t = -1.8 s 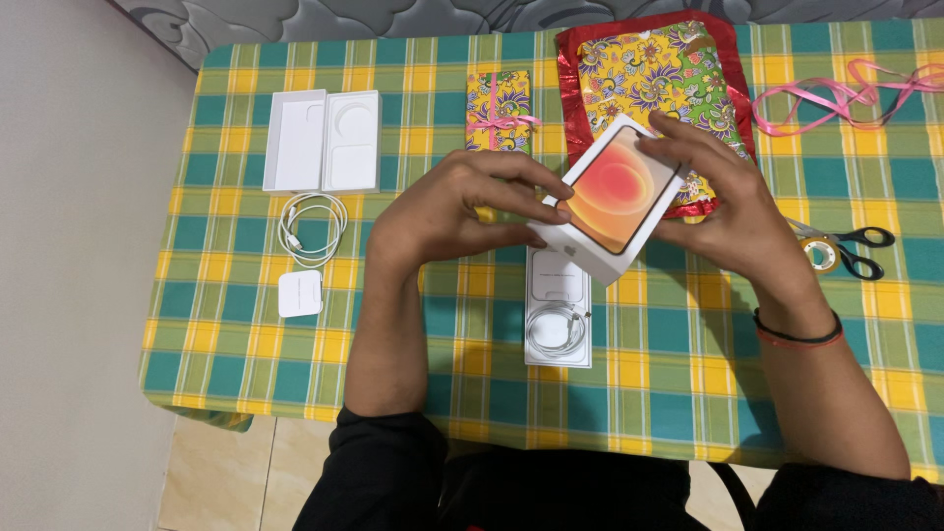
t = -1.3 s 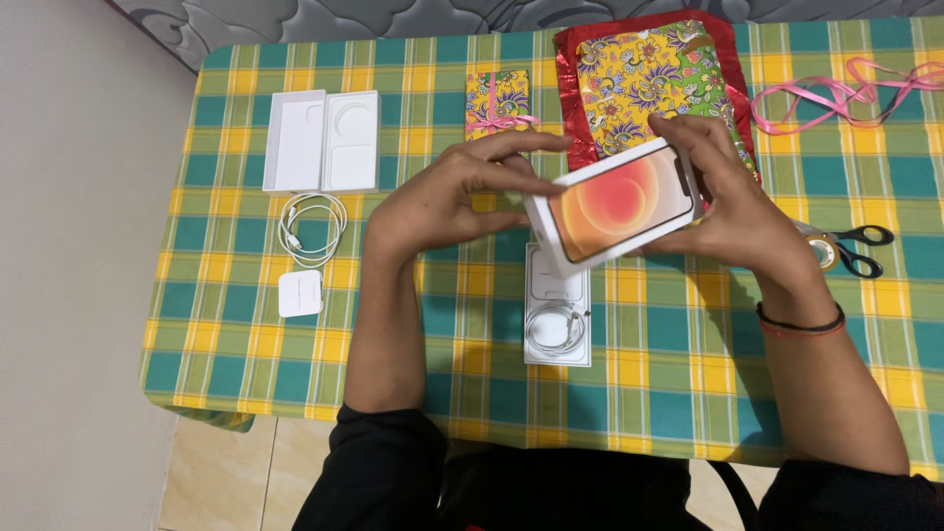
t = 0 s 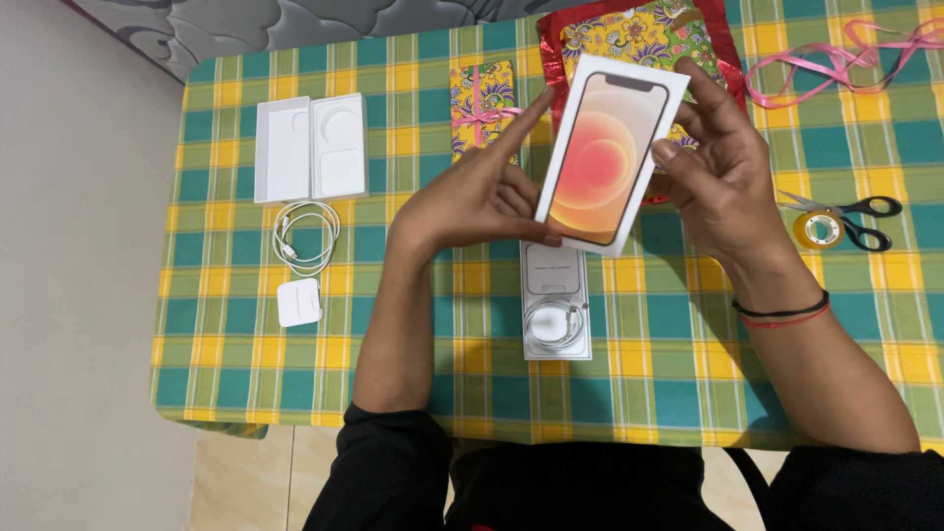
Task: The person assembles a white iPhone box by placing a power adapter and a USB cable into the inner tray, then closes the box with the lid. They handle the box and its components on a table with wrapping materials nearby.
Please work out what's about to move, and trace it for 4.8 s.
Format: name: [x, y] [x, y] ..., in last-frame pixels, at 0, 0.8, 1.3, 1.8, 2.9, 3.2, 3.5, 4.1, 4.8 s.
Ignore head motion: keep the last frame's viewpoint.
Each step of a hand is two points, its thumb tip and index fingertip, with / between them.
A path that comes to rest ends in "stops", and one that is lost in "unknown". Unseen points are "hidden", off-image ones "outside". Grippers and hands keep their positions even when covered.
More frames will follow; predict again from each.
white iPhone box lid: [609, 155] [567, 159] [573, 175] [601, 162] [565, 177] [565, 173] [564, 178] [552, 183] [580, 212]
left hand: [546, 245]/[541, 96] [541, 141]/[530, 78] [535, 137]/[513, 94] [545, 219]/[558, 166] [507, 127]/[519, 132] [510, 127]/[520, 133] [509, 133]/[517, 129] [531, 120]/[538, 117] [575, 180]/[591, 136]
right hand: [664, 151]/[686, 67] [591, 214]/[613, 109] [619, 225]/[599, 162] [642, 163]/[644, 144] [615, 191]/[623, 131] [660, 137]/[631, 128] [651, 143]/[627, 135] [575, 253]/[574, 192] [570, 301]/[615, 175]

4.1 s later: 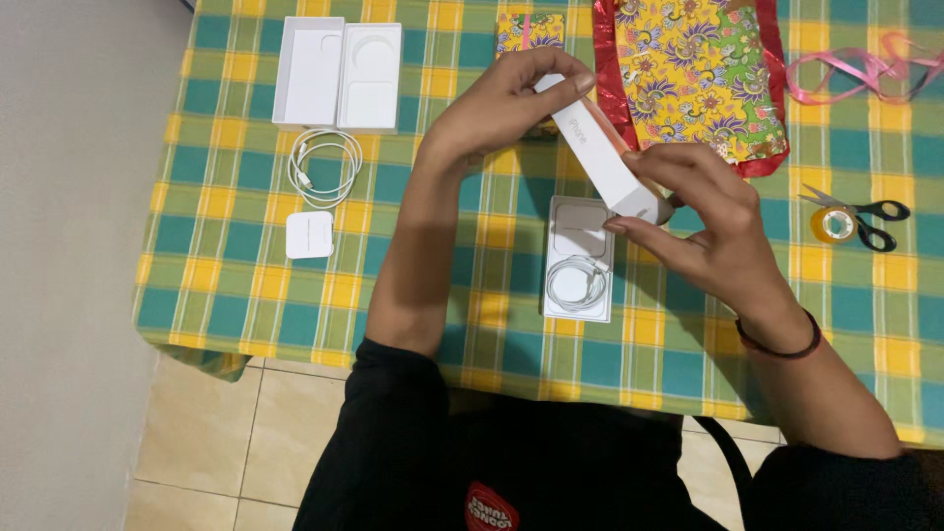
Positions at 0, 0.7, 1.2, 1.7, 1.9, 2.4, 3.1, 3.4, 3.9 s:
white iPhone box lid: [602, 152] [618, 188] [608, 191] [610, 200] [597, 214] [566, 223] [569, 226] [580, 232] [590, 232]
white iPhone box base with cable: [580, 260] [580, 260] [580, 260] [580, 260] [580, 260] [580, 260] [580, 260] [579, 285] [554, 266]
left hand: [591, 83]/[594, 83] [620, 155]/[644, 111] [645, 163]/[656, 111] [563, 207]/[606, 120] [546, 246]/[580, 138] [554, 278]/[512, 213] [613, 318]/[551, 250] [590, 321]/[552, 242] [534, 291]/[518, 194]
right hand: [615, 226]/[629, 163] [593, 277]/[660, 156] [598, 268]/[669, 141] [618, 269]/[680, 136] [620, 283]/[656, 143] [627, 204]/[665, 118] [603, 216]/[605, 155] [617, 232]/[626, 171] [633, 279]/[657, 209]

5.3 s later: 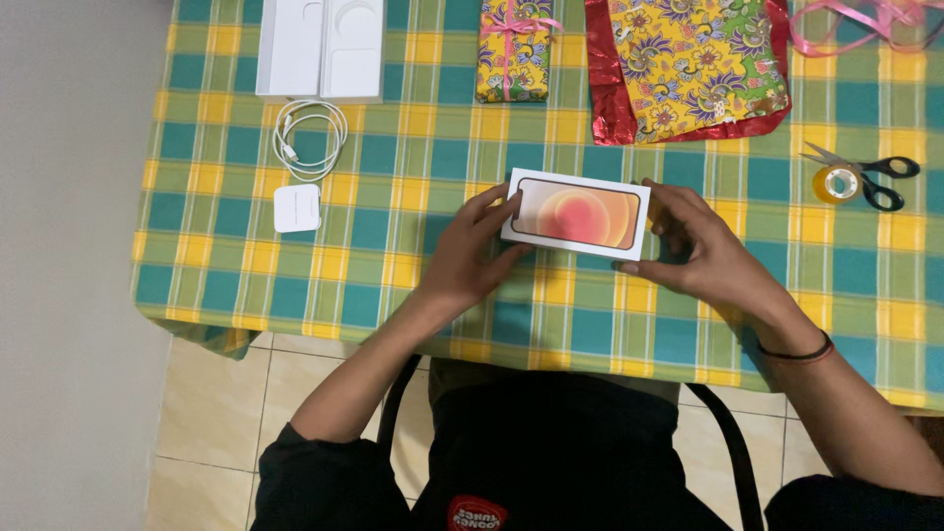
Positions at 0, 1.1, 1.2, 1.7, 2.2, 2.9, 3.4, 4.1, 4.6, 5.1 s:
white iPhone box lid: [575, 215] [571, 216] [571, 216] [582, 189] [582, 162] [589, 180] [588, 177] [555, 186] [571, 193] [584, 196]
left hand: [525, 252]/[520, 195] [515, 262]/[524, 173] [517, 258]/[533, 178] [525, 213]/[528, 162] [528, 189]/[531, 139] [512, 198]/[531, 173] [520, 208]/[532, 178] [533, 210]/[529, 168] [536, 223]/[539, 181] [531, 213]/[538, 180]
right hand: [625, 273]/[639, 184] [622, 273]/[631, 181] [621, 271]/[629, 179] [634, 225]/[636, 171] [634, 185]/[636, 162] [636, 202]/[653, 160] [592, 215]/[594, 183] [578, 208]/[590, 174] [588, 227]/[595, 187] [630, 219]/[651, 180]

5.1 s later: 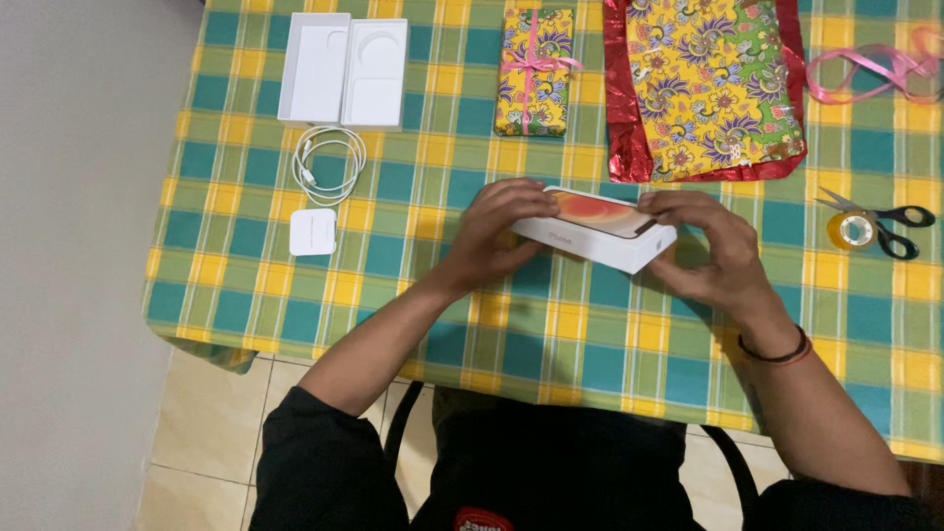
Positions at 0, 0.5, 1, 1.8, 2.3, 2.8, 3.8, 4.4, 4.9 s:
white iPhone box lid: [596, 227] [582, 223] [595, 225] [587, 231] [587, 225] [569, 197] [611, 191] stops
left hand: [544, 241]/[553, 210] [546, 253]/[555, 221] [538, 242]/[546, 208] [550, 258]/[560, 226] [544, 244]/[561, 235] [527, 226]/[552, 214] [546, 225]/[529, 154] [548, 239]/[525, 154] [551, 258]/[542, 205]
right hand: [641, 252]/[663, 215] [638, 244]/[635, 216] [637, 240]/[655, 214] [619, 238]/[625, 221] [613, 244]/[638, 212] [579, 283]/[585, 226] [660, 209]/[626, 187] [656, 197]/[644, 185] [661, 197]/[683, 159]

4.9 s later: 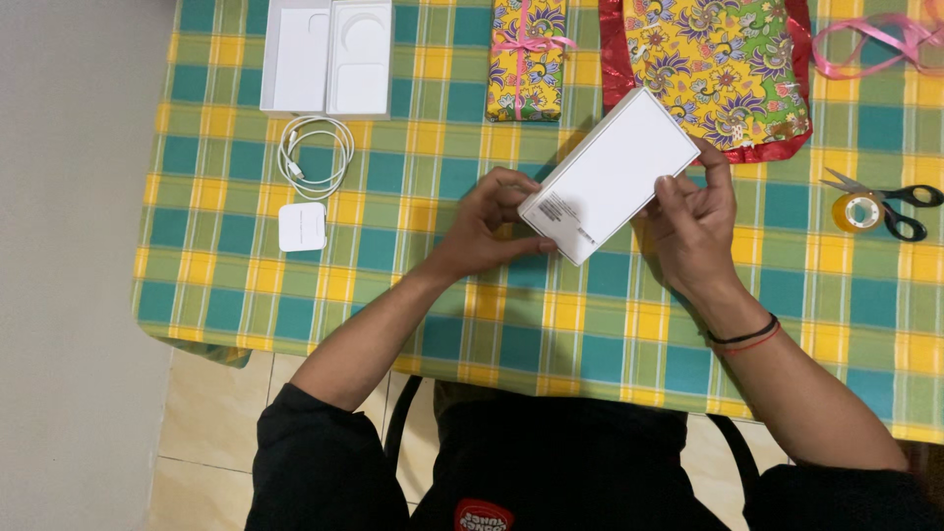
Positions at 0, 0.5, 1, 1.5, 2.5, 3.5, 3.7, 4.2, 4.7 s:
white iPhone box lid: [608, 176] [612, 195] [613, 192] [623, 172] [582, 181] [515, 175] [494, 160] [490, 153] [487, 150]
yellow floral wrapping paper: [714, 68] [714, 68] [714, 68] [714, 68] [714, 68] [714, 68] [714, 68] [714, 68] [715, 29]
left hand: [547, 246]/[537, 191] [553, 278]/[544, 239] [556, 275]/[546, 238] [535, 231]/[542, 196] [534, 196]/[525, 158] [492, 168]/[470, 145] [469, 158]/[447, 137] [473, 152]/[458, 127] [492, 166]/[484, 141]
right hand: [662, 180]/[686, 138] [668, 179]/[674, 135] [659, 180]/[669, 130] [743, 175]/[698, 120] [644, 193]/[657, 151] [560, 225]/[568, 151] [539, 204]/[544, 135] [654, 160]/[674, 99] [673, 141]/[686, 121]

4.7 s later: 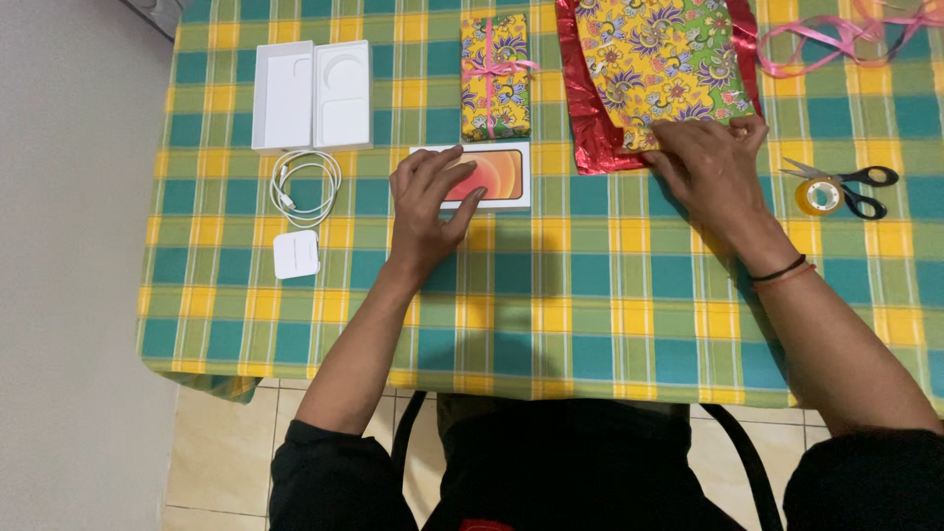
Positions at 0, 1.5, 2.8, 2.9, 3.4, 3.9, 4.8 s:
yellow floral wrapping paper: [662, 56] [815, 35] [869, 36] [876, 35] [887, 33] [924, 25] [703, 160]
left hand: [479, 193]/[470, 170] [644, 226]/[637, 154] [675, 170]/[644, 145] [690, 143]/[667, 114] [730, 105]/[739, 58] [743, 78]/[747, 28] [626, 109]/[611, 55]
right hand: [648, 157]/[658, 138] [830, 72]/[857, 27] outside/[941, 22] outside outside outside [667, 279]/[643, 262]

